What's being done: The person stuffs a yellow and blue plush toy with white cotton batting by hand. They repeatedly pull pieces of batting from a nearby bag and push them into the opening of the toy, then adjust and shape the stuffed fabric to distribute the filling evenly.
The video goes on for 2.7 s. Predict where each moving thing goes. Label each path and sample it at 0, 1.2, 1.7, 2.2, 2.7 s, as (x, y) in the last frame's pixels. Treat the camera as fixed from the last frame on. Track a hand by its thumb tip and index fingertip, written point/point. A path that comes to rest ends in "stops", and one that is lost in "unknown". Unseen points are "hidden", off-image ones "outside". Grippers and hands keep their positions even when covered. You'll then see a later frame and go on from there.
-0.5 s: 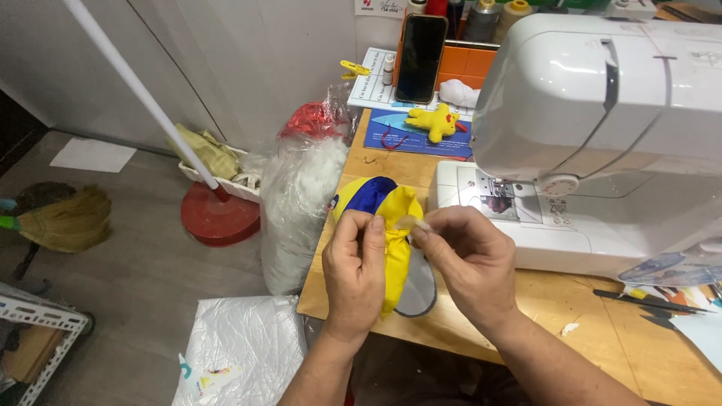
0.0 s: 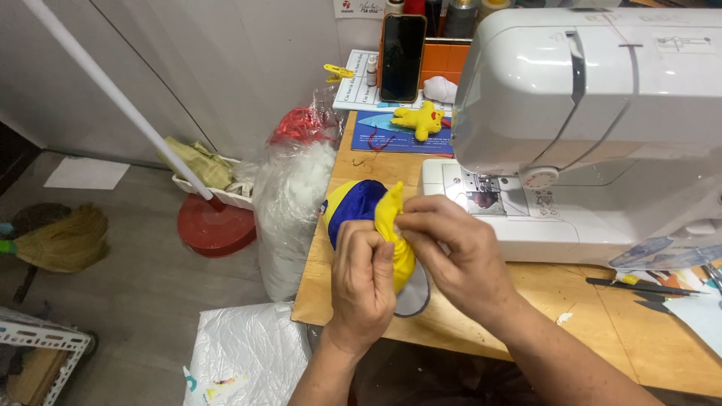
yellow and blue plush toy: (375, 223) (399, 242) (385, 228) (404, 237) (383, 218)
left hand: (383, 246)/(384, 254) (406, 259)/(402, 268) (392, 245)/(394, 255) (429, 268)/(418, 277) (412, 230)/(394, 224)
right hand: (405, 233)/(393, 225) (427, 219)/(421, 204) (417, 244)/(402, 195) (433, 208)/(425, 222) (413, 223)/(415, 202)

